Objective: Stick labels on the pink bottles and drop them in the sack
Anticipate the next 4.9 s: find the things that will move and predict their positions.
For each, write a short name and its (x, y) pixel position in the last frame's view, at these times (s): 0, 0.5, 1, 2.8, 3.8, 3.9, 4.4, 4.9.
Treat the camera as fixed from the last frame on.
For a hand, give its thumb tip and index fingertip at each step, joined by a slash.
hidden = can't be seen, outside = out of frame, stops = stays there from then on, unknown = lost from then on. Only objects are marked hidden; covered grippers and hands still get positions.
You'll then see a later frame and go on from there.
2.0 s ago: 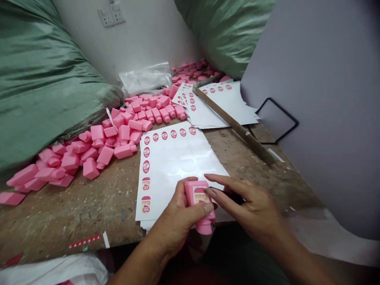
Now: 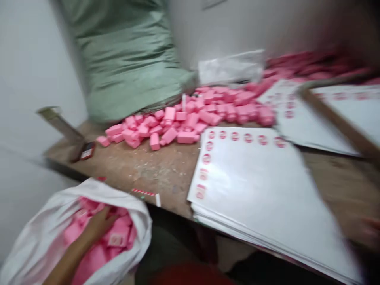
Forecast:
pink bottle: hidden hidden hidden hidden (212, 176) (214, 190) (221, 200) (221, 200)
black tweezers: hidden (282, 239) (288, 241) hidden (247, 187) stops
white label sheet: (258, 186) (258, 186) (250, 178) (279, 187) stops
left hand: (118, 213)/(119, 214) (156, 216)/(154, 211) (201, 187)/(193, 173) (187, 137)/(189, 130) (223, 187)/(216, 166) (224, 203)/(224, 180) (225, 216)/(233, 195) (226, 216)/(234, 199)

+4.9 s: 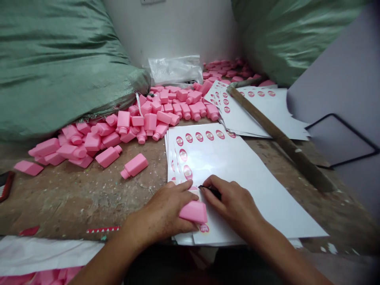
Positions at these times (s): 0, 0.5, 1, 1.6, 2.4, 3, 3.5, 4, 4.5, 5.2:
pink bottle: (193, 212) (179, 168) (196, 190) (209, 211) (211, 211) (202, 212) (151, 173) (141, 187) stops
pink bottle: (135, 166) (135, 166) (135, 166) (135, 166) (135, 166) (135, 166) (135, 166) (125, 160) (185, 185) (189, 187)
black tweezers: (212, 191) (208, 190) hidden hidden hidden (239, 196) (228, 199) (224, 209) (222, 213) (222, 215)
pink and cream label: (180, 208) (180, 208) (226, 209) (218, 212) (217, 210) (201, 207) (165, 198) (141, 192) hidden hidden
left hand: (201, 232)/(204, 205) (191, 161)/(187, 158) (204, 176)/(199, 173) (191, 179)/(214, 191) (223, 204)/(213, 190) (224, 220)/(202, 190) (154, 179)/(154, 171) (133, 164)/(128, 152) (191, 173)/(189, 171) (195, 175)/(192, 172)
right hand: (206, 187)/(206, 191) (199, 187)/(209, 194) (223, 188)/(236, 202) (218, 194)/(231, 207) (221, 194)/(233, 208) (221, 193)/(231, 197) (212, 198)/(218, 196) (213, 205)/(211, 208) (214, 211)/(210, 212) (216, 210)/(213, 215)

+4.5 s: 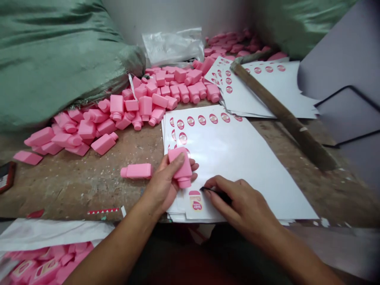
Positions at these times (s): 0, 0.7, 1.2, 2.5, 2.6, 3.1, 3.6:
pink bottle: (180, 166) (184, 168) (183, 168) (187, 170) (190, 171) (214, 197) (216, 200)
pink and cream label: (195, 200) (195, 200) (195, 200) (207, 192) (219, 194) stops
left hand: (186, 154)/(185, 153) (189, 156)/(188, 154) (189, 157)/(186, 155) (196, 161)/(190, 156) (203, 165)/(192, 156) (197, 164)/(211, 169) (210, 175)/(212, 172)
right hand: (209, 190)/(205, 192) (211, 190)/(208, 194) (211, 191)/(209, 193) (216, 183)/(229, 195) (226, 178)/(238, 191) (230, 182)/(243, 195) (227, 180)/(239, 193)

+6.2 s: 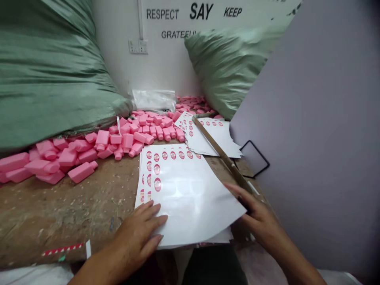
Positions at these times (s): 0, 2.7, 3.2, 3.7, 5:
pink bottle: hidden hidden hidden (113, 199) (149, 201)
black tweezers: (246, 207) hidden hidden (205, 202) (179, 211)
left hand: (159, 241)/(165, 220) outside (19, 158)/(18, 157) (76, 163)/(71, 160) (152, 190)/(150, 184)

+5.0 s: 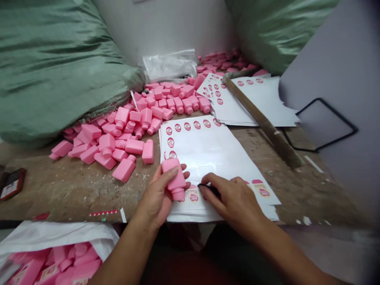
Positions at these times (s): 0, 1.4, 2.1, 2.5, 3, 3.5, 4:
pink bottle: (173, 178) (177, 182) (192, 199) (192, 200) (169, 209) hidden hidden
pink bottle: (124, 169) (124, 169) (124, 169) (124, 169) (124, 169) (124, 169) (147, 167)
black tweezers: (211, 189) hidden hidden hidden hidden hidden (202, 188)
pink and cream label: (194, 194) (197, 190) (195, 199) (195, 198) (168, 212) hidden hidden
left hand: (179, 167)/(175, 161) (177, 171)/(175, 166) (172, 172)/(188, 173) (195, 186)/(190, 174) (176, 234)/(161, 186) (128, 178)/(120, 168) (137, 150)/(146, 148)
right hand: (204, 184)/(204, 186) (200, 181)/(210, 190) (198, 185)/(209, 195) (198, 184)/(207, 195) (203, 180)/(208, 185) (198, 182)/(203, 186) (194, 185)/(194, 187)

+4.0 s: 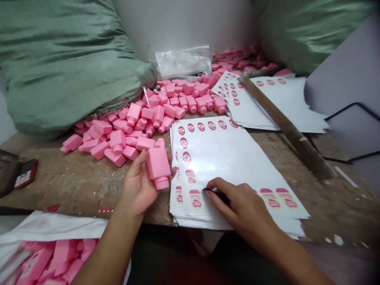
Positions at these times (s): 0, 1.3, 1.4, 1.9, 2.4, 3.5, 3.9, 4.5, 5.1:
pink bottle: (159, 166) (180, 175) (180, 176) (200, 199) (202, 203) hidden hidden hidden hidden
pink bottle: (160, 144) (160, 144) (160, 144) (160, 144) (160, 144) (160, 144) (164, 152) (176, 158) (175, 158)
black tweezers: (217, 193) (209, 194) (214, 196) hidden hidden (226, 188) (218, 182) (206, 173) (206, 171)
pink and cream label: (195, 199) (195, 199) (195, 199) (206, 200) (207, 202) hidden hidden hidden hidden
left hand: (152, 149)/(159, 147) (184, 169)/(185, 163) (184, 169)/(185, 162) (184, 172)/(198, 174) (187, 175)/(201, 176) (116, 195)/(123, 171) (160, 157)/(167, 149) (187, 153)/(181, 149) (182, 154)/(180, 149)
right hand: (210, 190)/(208, 191) (201, 189)/(209, 196) (203, 190)/(212, 199) (214, 187)/(226, 199) (212, 187)/(225, 199) (211, 185)/(212, 183) (209, 179)/(206, 181) (201, 169)/(200, 172) (201, 169)/(201, 172)

